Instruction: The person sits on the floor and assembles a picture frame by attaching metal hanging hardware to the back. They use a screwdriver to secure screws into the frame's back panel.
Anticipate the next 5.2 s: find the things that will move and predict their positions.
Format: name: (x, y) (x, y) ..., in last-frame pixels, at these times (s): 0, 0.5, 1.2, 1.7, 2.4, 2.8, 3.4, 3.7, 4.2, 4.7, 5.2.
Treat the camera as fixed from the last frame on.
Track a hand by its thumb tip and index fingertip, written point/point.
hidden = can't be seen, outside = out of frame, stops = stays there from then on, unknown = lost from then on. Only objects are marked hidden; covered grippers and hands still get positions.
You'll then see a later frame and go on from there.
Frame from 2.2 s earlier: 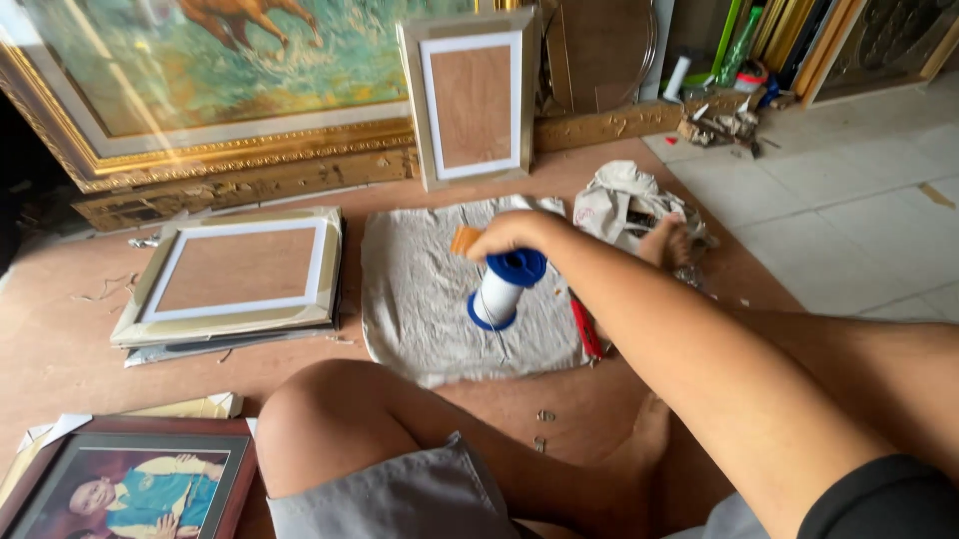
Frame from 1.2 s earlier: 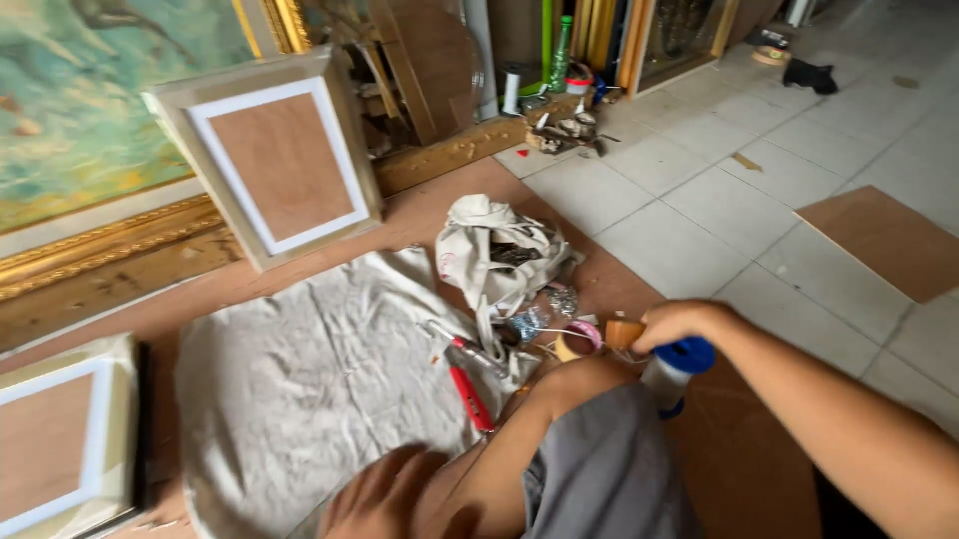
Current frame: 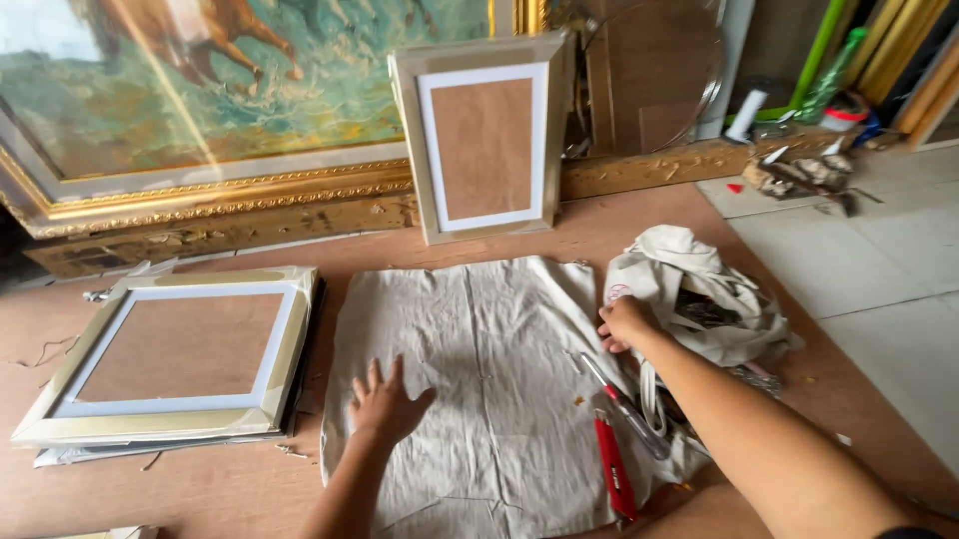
left hand: (436, 390)/(398, 353) (457, 428)/(407, 352) (491, 502)/(465, 411) (477, 406)/(482, 398) (437, 359)/(437, 365) (418, 363)/(417, 365) (457, 357)/(456, 371) (568, 453)/(562, 378) (486, 487)/(440, 394) (445, 513)/(391, 413) (255, 263)/(317, 231)
right hand: (603, 307)/(603, 316) (612, 269)/(627, 253) (625, 401)/(623, 383) (571, 370)/(580, 370) (502, 368)/(496, 357) (497, 373)/(495, 363) (520, 372)/(517, 360) (673, 369)/(664, 356) (564, 458)/(550, 397) (574, 443)/(598, 384) (490, 345)/(494, 321)

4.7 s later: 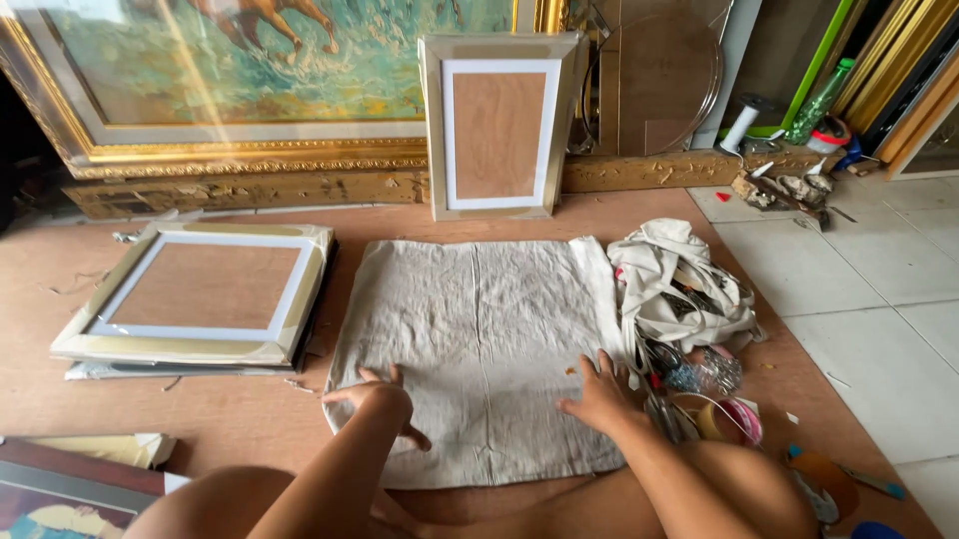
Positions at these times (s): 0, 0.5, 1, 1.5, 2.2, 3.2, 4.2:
left hand: (437, 449)/(395, 362) (300, 201)/(351, 184) (334, 205)/(372, 191) (338, 209)/(373, 198) (388, 229)/(431, 230) (400, 359)/(390, 338) (477, 351)/(466, 317)
right hand: (556, 402)/(583, 354) (489, 307)/(494, 288) (474, 74)/(472, 19) (477, 84)/(484, 33) (515, 192)/(495, 181) (463, 416)/(468, 385) (592, 319)/(588, 305)

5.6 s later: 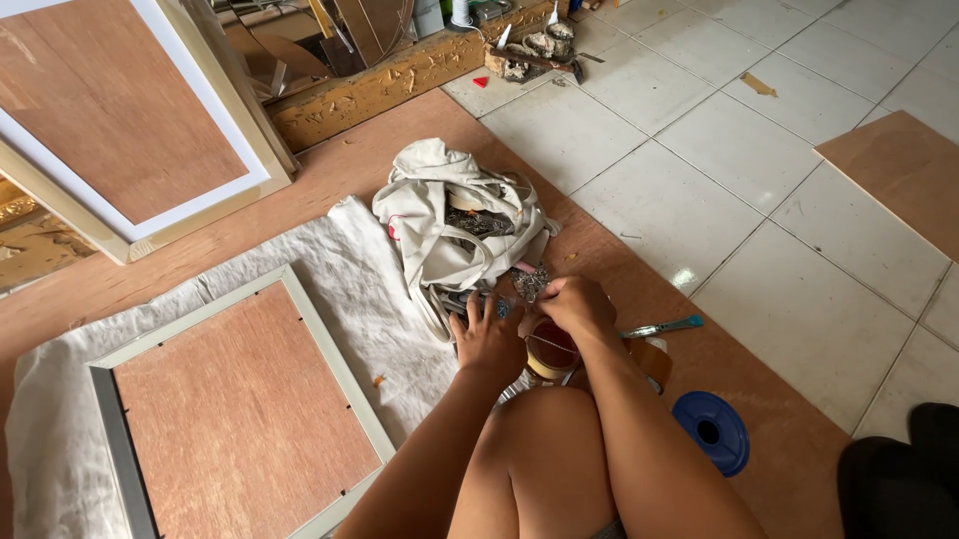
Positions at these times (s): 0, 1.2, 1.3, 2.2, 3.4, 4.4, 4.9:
left hand: (517, 342)/(522, 311) (516, 341)/(508, 312) (516, 340)/(505, 316) (502, 345)/(502, 325) (486, 343)/(488, 331) (482, 346)/(484, 337) (471, 324)/(475, 314)
right hand: (539, 303)/(538, 297) (545, 308)/(553, 298) (542, 308)/(554, 298) (555, 303)/(559, 294) (572, 268)/(572, 283) (499, 314)/(511, 307) (509, 273)/(517, 300)

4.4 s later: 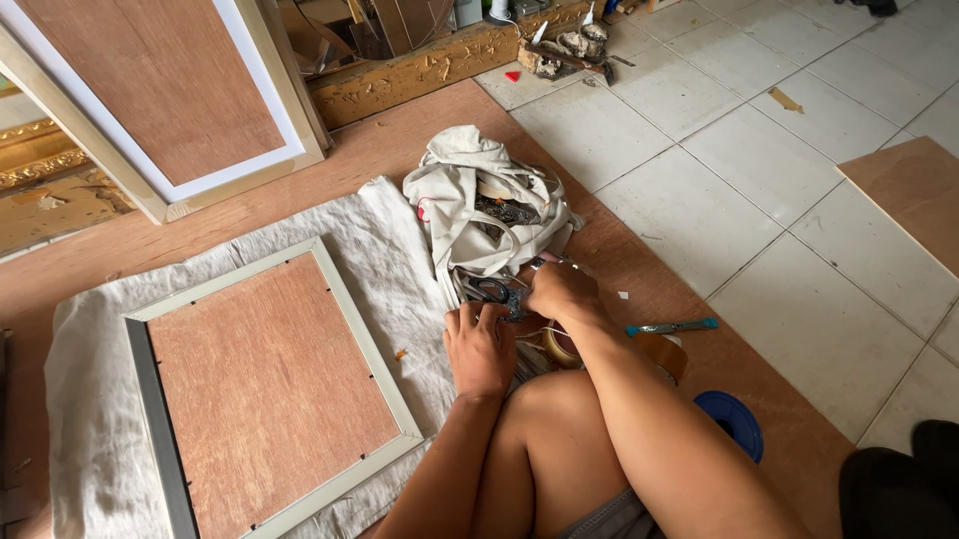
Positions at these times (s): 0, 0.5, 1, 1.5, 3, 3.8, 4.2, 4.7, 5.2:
screwdriver with red collar: hidden hidden hidden (501, 352) (501, 352) (501, 352) (501, 352) (489, 341) (477, 329)
small metal hanger with screw: hidden hidden hidden (283, 426) hidden (330, 397) (330, 395) (357, 387) (335, 412)
left hand: (501, 328)/(504, 319) (494, 304)/(499, 295) (356, 338)/(380, 329) (233, 399)/(303, 380) (306, 388)/(323, 381) (260, 364)/(341, 358) (256, 361)/(328, 365) (357, 378)/(360, 382) (318, 407)/(326, 399)
right hand: (519, 298)/(530, 293) (534, 258)/(540, 284) (342, 369)/(331, 367) (353, 369)/(372, 351) (356, 390)/(372, 374) (326, 391)/(322, 383) (341, 386)/(348, 385) (411, 351)/(404, 336) (473, 362)/(487, 331)

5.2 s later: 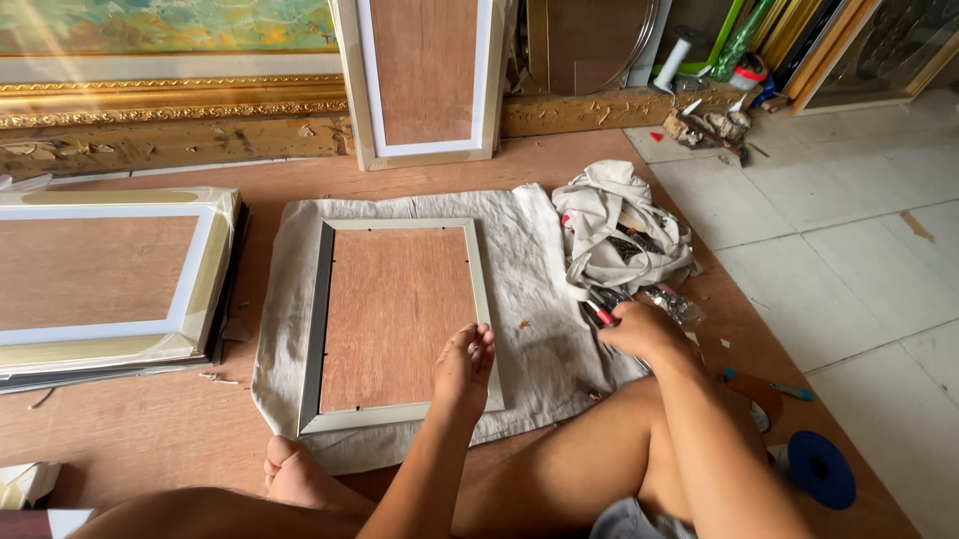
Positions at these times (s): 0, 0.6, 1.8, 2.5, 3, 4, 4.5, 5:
screwdriver with red collar: (605, 316) (543, 329) (551, 330) (532, 334) (523, 327) (498, 313) stops
small metal hanger with screw: (481, 338) (483, 309) (496, 329) (485, 340) stops
left hand: (473, 329)/(475, 327) (476, 309)/(484, 307) (495, 319)/(503, 325) (513, 338)/(512, 335) (511, 334)/(508, 331) (543, 363)/(555, 376) (472, 406)/(455, 346) (487, 433)/(487, 338)
right hand: (596, 341)/(608, 324) (556, 341)/(549, 327) (566, 335)/(560, 328) (554, 338)/(540, 328) (542, 331)/(528, 327) (507, 303)/(496, 305) (512, 313)/(499, 287) (501, 291)/(521, 305)

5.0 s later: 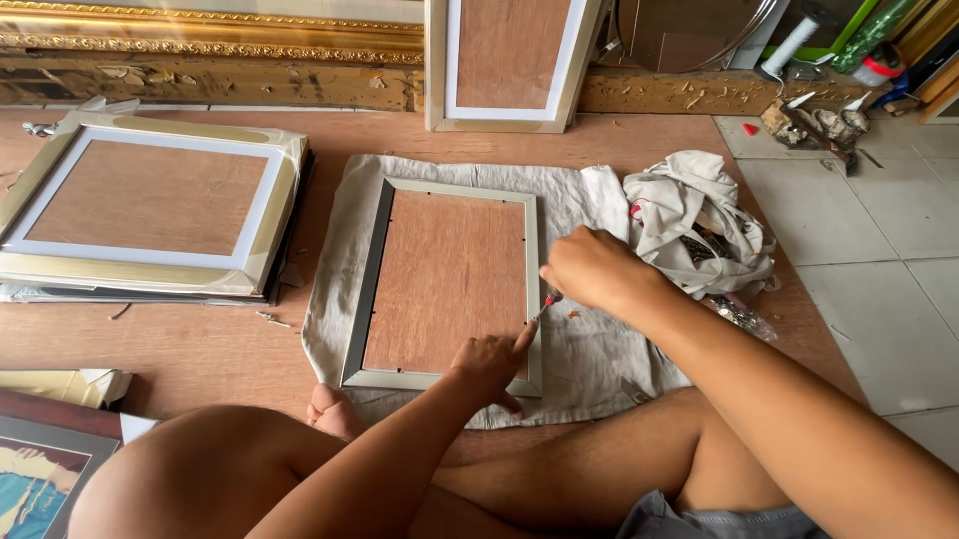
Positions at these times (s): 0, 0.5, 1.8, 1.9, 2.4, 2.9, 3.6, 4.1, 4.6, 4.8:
right hand: (557, 280)/(577, 298) (578, 295)/(567, 304) (572, 285)/(561, 282) (562, 276)/(565, 292) (572, 287)/(586, 307) (577, 278)/(594, 297) (568, 282)/(572, 274) (561, 279)/(584, 299) (563, 275)/(574, 292) (568, 294)/(588, 278)

